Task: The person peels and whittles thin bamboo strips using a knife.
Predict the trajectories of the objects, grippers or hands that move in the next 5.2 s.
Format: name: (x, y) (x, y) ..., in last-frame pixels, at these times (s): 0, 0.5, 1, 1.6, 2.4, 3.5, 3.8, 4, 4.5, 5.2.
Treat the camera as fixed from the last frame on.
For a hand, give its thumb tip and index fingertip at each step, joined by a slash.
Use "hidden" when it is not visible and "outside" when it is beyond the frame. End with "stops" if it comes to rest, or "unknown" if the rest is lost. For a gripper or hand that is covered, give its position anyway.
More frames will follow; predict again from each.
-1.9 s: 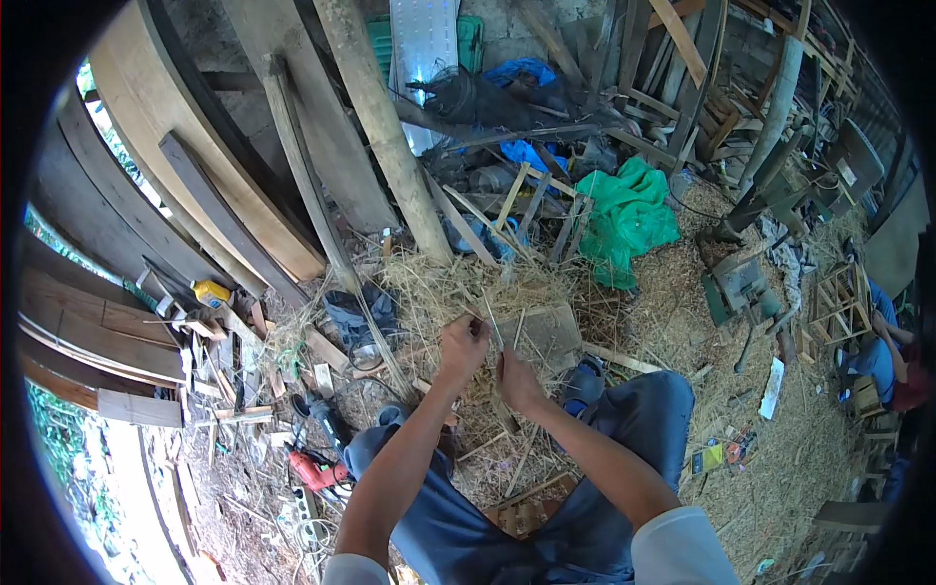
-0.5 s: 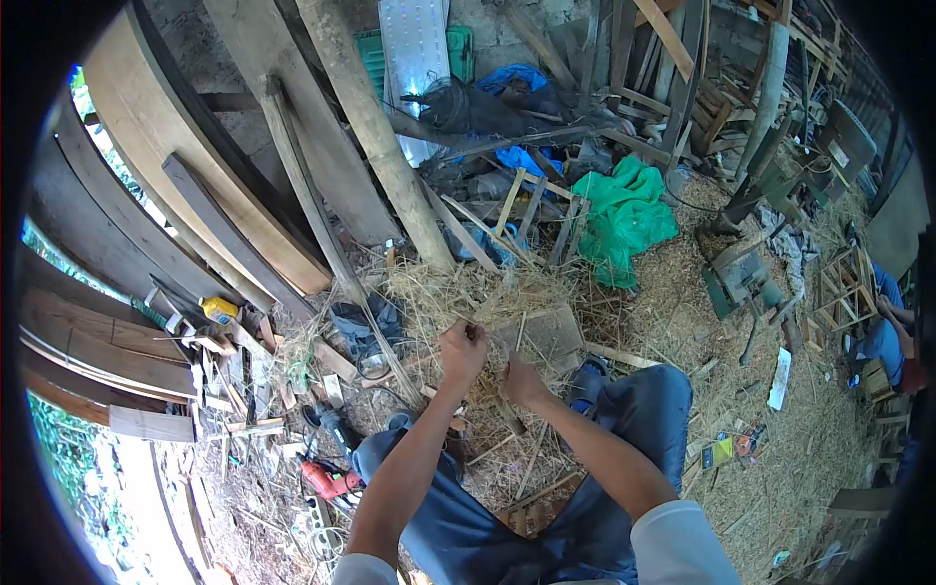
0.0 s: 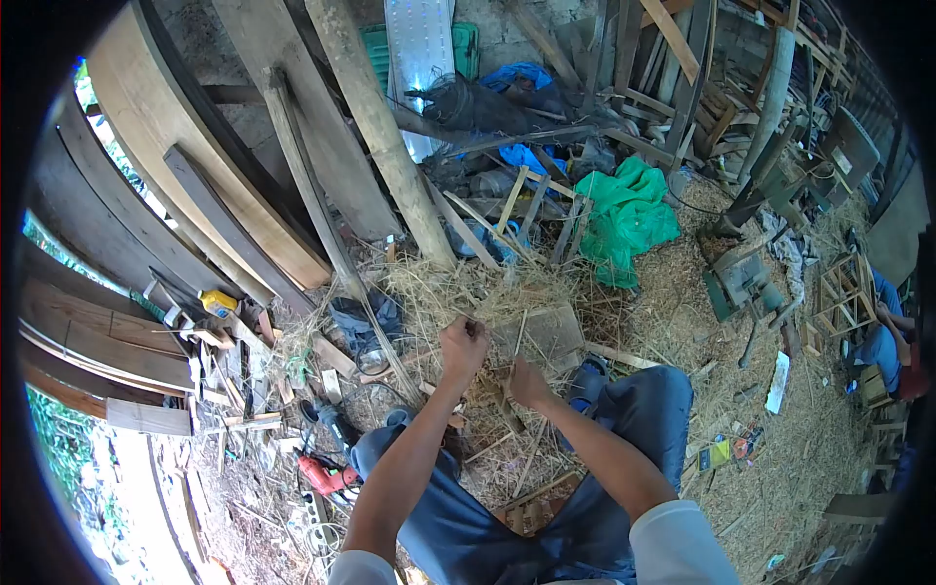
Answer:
knife with a dark handle: (505, 382) (508, 386) (507, 388) (518, 383) (503, 363) (431, 493) (442, 477) (466, 417) (448, 463) (434, 475)
thin bamboo strip: (483, 352) (484, 354) (485, 354) (478, 365) (447, 482) (421, 461) (428, 455) (432, 456) (433, 452) (432, 440)
left hand: (481, 323)/(475, 326) (481, 322)/(474, 326) (483, 323)/(477, 321) (459, 323)/(455, 327) (440, 496)/(447, 484) (419, 506)/(436, 497) (418, 510)/(430, 493) (421, 518)/(431, 494) (420, 513)/(433, 492) (421, 486)/(433, 486)
right hand: (512, 368)/(517, 360) (517, 386)/(523, 371) (516, 383)/(518, 371) (526, 388)/(528, 368) (481, 375)/(482, 386) (439, 501)/(429, 475) (443, 488)/(433, 461) (468, 439)/(463, 408) (446, 470)/(438, 444) (433, 483)/(419, 475)

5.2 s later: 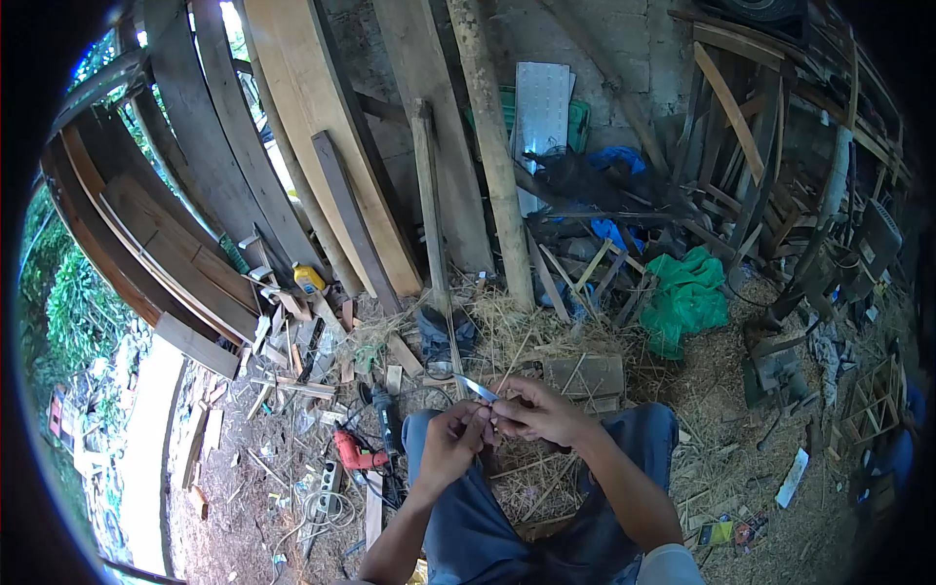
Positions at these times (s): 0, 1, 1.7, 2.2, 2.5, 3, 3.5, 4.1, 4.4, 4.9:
knife with a dark handle: (500, 402) (498, 409) (590, 323) (501, 402) (584, 334) (507, 399) (555, 365) (598, 341) (504, 410) (545, 376)
thin bamboo strip: (506, 380) (507, 380) (506, 391) (509, 376) (519, 391) (511, 381) (508, 388) (503, 394) (512, 385) (521, 393)
left hand: (486, 412)/(493, 418) (487, 416)/(489, 419) (486, 434)/(487, 433) (488, 413)/(495, 417) (488, 434)/(493, 438) (485, 422)/(494, 430) (484, 435)/(491, 444) (479, 439)/(488, 447) (489, 422)/(499, 434) (500, 430)/(510, 443)
right hand: (499, 405)/(488, 402) (494, 404)/(483, 404) (585, 325)/(576, 328) (503, 399)/(494, 406) (575, 334)/(567, 335) (507, 397)/(495, 405) (556, 358)/(544, 360) (588, 341)/(576, 335) (503, 406)/(490, 411) (537, 371)/(527, 378)

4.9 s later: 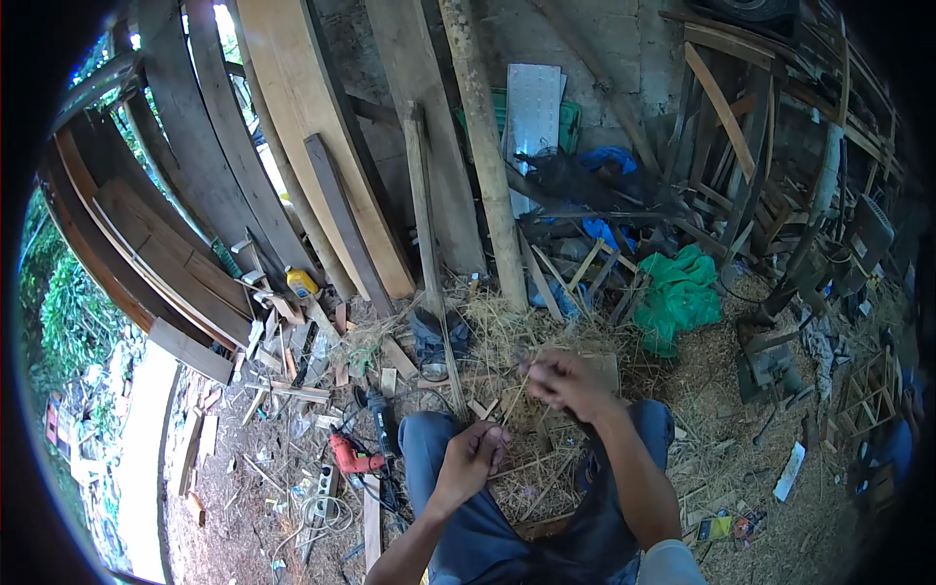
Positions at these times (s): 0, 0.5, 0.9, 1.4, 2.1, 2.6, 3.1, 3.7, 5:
knife with a dark handle: (541, 374) (536, 370) (503, 402) (577, 358) (591, 341) (505, 400) (593, 337) (507, 399) (584, 350)
left hand: (498, 429)/(508, 441) (489, 431)/(497, 447) (489, 421)/(497, 436) (485, 432)/(496, 445) (484, 435)/(493, 448) (490, 421)/(501, 435) (487, 443)/(498, 455) (491, 420)/(501, 433) (485, 432)/(497, 445)
right hand: (534, 370)/(524, 377) (534, 369)/(527, 379) (505, 401)/(505, 411) (576, 337)/(563, 341) (585, 332)/(571, 328) (509, 399)/(501, 408) (591, 327)/(580, 326) (508, 398)/(504, 409) (578, 339)/(565, 339)

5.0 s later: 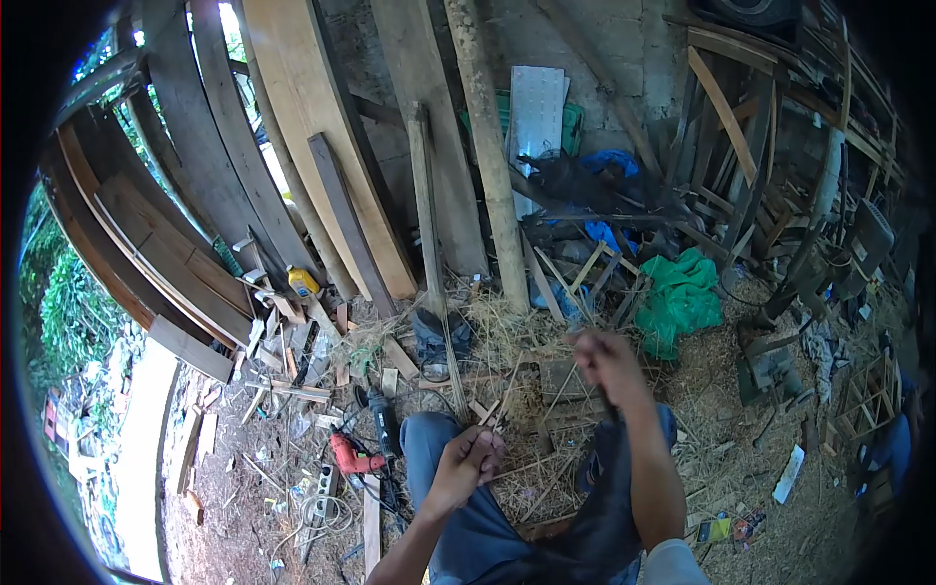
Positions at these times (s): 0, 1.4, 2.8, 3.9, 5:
knife with a dark handle: (588, 351) (509, 400) (524, 393) (559, 365) (543, 368)
thin bamboo strip: (507, 390) (516, 375) (510, 385) (496, 374) (511, 398)
left hand: (490, 432)/(501, 444) (498, 421)/(507, 426) (497, 427)/(502, 429) (458, 394)/(466, 392) (493, 438)/(495, 438)
right hand: (583, 340)/(569, 339) (509, 403)/(501, 411) (517, 391)/(503, 394) (556, 350)/(548, 358) (541, 365)/(528, 371)

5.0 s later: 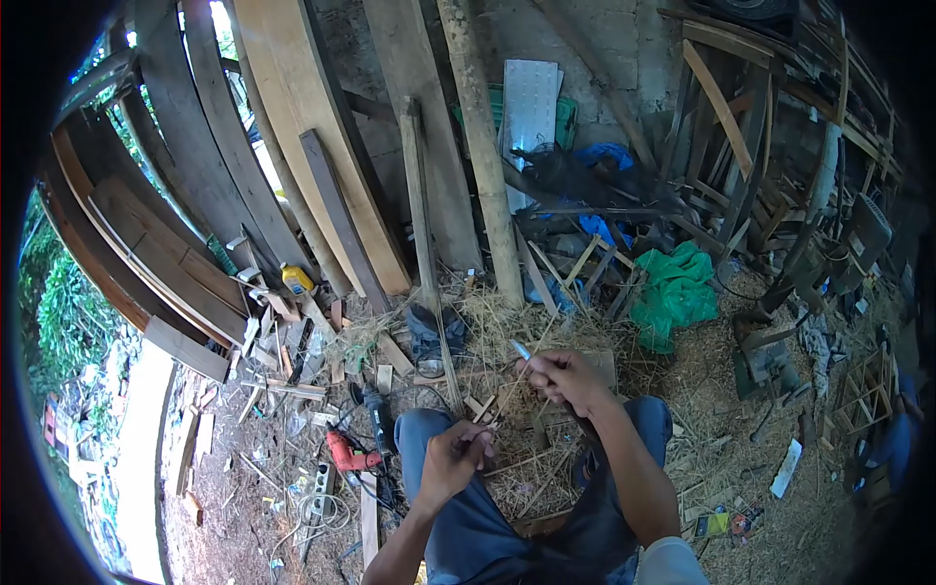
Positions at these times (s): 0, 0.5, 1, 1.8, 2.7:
knife with a dark handle: (537, 364) (549, 361) (536, 374) (526, 398) (551, 359)
thin bamboo strip: (505, 395) (542, 361) (538, 359) (518, 368) (508, 386)
left hand: (486, 435)/(489, 435) (515, 405)/(520, 403) (519, 405)/(523, 400) (497, 424)/(505, 422) (483, 433)/(492, 434)
right hand: (534, 361)/(522, 367) (549, 360)/(544, 364) (535, 374)/(532, 370) (526, 390)/(525, 391) (547, 359)/(550, 367)

